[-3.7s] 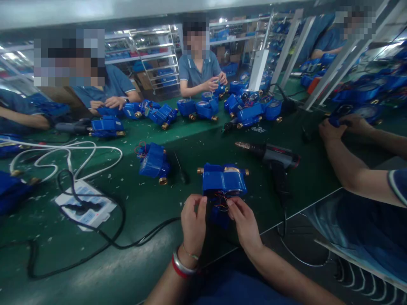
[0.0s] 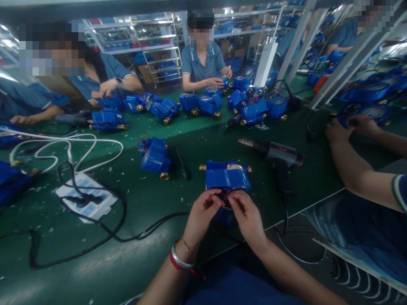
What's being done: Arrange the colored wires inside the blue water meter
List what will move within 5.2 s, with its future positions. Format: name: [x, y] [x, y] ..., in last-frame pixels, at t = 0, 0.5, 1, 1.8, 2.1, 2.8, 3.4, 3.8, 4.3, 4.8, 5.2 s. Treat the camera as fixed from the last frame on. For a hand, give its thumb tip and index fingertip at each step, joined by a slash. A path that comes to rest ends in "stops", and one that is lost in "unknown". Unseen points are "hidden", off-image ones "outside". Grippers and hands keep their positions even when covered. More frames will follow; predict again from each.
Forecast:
left hand: [221, 201]/[222, 191] [220, 201]/[221, 194] [222, 203]/[223, 195] [222, 203]/[222, 196] [222, 202]/[223, 194] [223, 203]/[226, 205] stops

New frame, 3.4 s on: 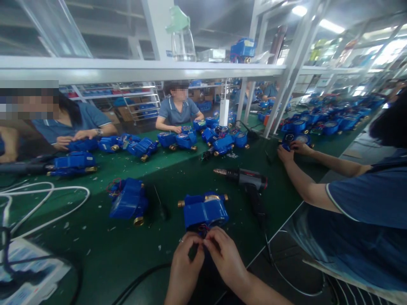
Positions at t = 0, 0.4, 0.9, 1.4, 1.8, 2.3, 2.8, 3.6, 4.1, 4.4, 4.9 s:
left hand: [201, 244]/[205, 247] [204, 242]/[208, 245] [203, 241]/[205, 246] [203, 243]/[206, 243] [203, 243]/[207, 243] [203, 241]/[207, 243] [208, 248]/[207, 237] [193, 236]/[195, 236] [208, 248]/[206, 231] stops
right hand: [208, 240]/[206, 245] [209, 238]/[208, 243] [209, 238]/[208, 242] [210, 237]/[209, 242] [210, 236]/[209, 241] [209, 237]/[209, 241] [211, 234]/[208, 236] [210, 251]/[205, 249] [213, 245]/[210, 248] [211, 248]/[214, 255] [212, 242]/[222, 253]

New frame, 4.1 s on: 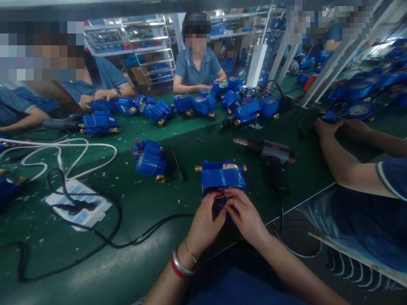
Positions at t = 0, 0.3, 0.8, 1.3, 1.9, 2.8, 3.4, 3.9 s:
blue water meter with colored wires: [223, 183] [223, 183] [223, 184] [223, 184] [225, 184] [224, 185] [214, 167] [214, 167]
left hand: [224, 209]/[223, 195] [223, 210]/[224, 195] [223, 211]/[224, 195] [224, 212]/[225, 195] [223, 209]/[222, 195] [215, 197]/[214, 199] [206, 177]/[207, 178] [205, 179]/[206, 180]
right hand: [229, 207]/[226, 209] [227, 209]/[230, 215] [228, 204]/[238, 215] [230, 204]/[238, 215] [237, 208]/[234, 202] [231, 213]/[229, 198] [224, 184]/[218, 177] [223, 184]/[218, 179]

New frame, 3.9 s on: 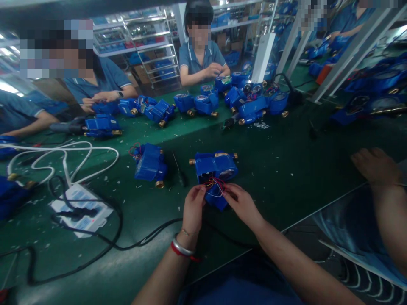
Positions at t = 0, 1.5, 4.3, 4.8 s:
right hand: [224, 193]/[220, 187] [231, 188]/[225, 187] [230, 183]/[225, 189] [231, 186]/[227, 192]

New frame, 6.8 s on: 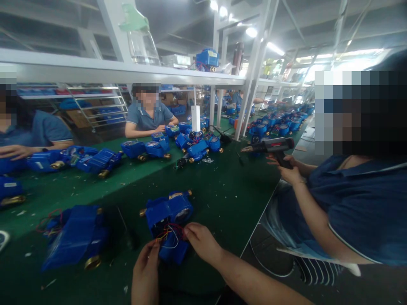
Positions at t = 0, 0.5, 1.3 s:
black and gray heat gun: [277, 147] [277, 147] [233, 185]
left hand: [161, 242]/[160, 239] [161, 241]/[161, 240] [152, 245]/[159, 241]
right hand: [186, 230]/[183, 239] [231, 205]/[227, 199] [235, 189]/[235, 196]

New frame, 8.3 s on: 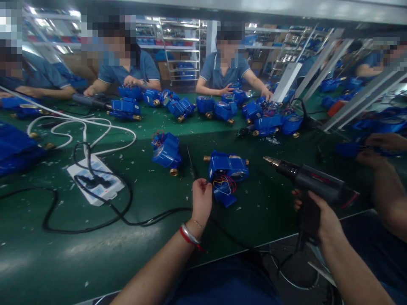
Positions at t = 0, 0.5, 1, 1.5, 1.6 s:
black and gray heat gun: [315, 186] [299, 170] stops
left hand: [209, 183]/[207, 181] [221, 193]/[219, 187] [220, 189]/[219, 185] [222, 191]/[222, 184] [222, 194]/[222, 184]
right hand: [310, 192]/[299, 193] [300, 173]/[303, 184] [284, 188]/[285, 176] [231, 196]/[224, 192] [230, 193]/[225, 192]

